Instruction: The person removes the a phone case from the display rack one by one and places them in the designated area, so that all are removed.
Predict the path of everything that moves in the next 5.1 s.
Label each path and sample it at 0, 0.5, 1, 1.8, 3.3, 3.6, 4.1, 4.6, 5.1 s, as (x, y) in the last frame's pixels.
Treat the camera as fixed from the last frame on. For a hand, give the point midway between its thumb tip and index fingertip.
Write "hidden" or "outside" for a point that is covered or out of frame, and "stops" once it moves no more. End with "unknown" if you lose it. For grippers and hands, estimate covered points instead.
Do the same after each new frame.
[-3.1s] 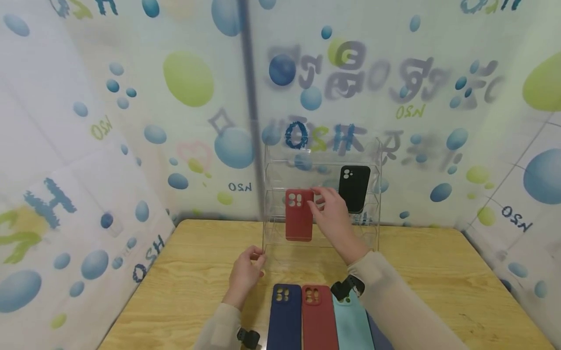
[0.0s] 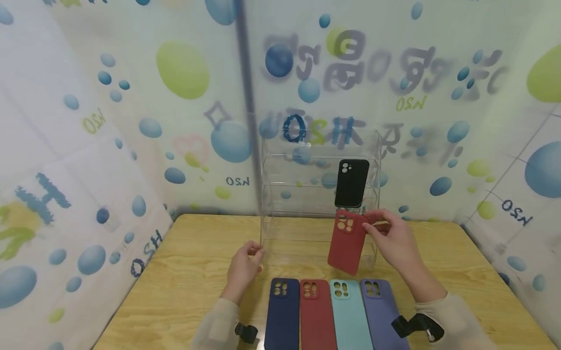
red phone case: (347, 242) (377, 253) (403, 270) (425, 306) (420, 317) stops
right hand: (360, 220) (389, 231) (417, 243) (426, 270) (414, 284) (405, 279) (386, 238) (364, 198) (361, 168)

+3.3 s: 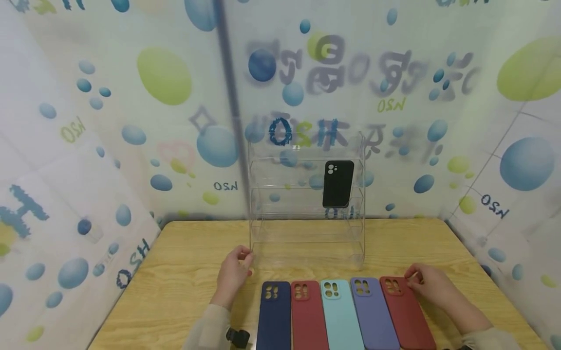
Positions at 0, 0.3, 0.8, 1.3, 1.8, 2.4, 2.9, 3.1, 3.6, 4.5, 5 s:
black phone case: (338, 184) (338, 184) (338, 184) (338, 184) (338, 184) (338, 187) (338, 188) (336, 188) (330, 184) (352, 208) (380, 220)
right hand: (402, 280) (393, 276) (373, 236) (350, 198) (346, 169) (344, 169) (345, 172) (343, 173) (340, 171) (367, 193) (395, 203)

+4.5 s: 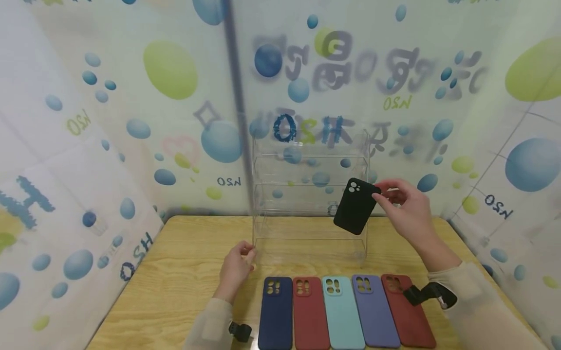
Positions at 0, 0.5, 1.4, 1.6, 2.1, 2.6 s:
black phone case: (356, 206) (384, 218) (440, 271) (444, 282) (439, 297) (438, 305)
right hand: (371, 191) (399, 202) (443, 243) (444, 252) (433, 264) (427, 273)

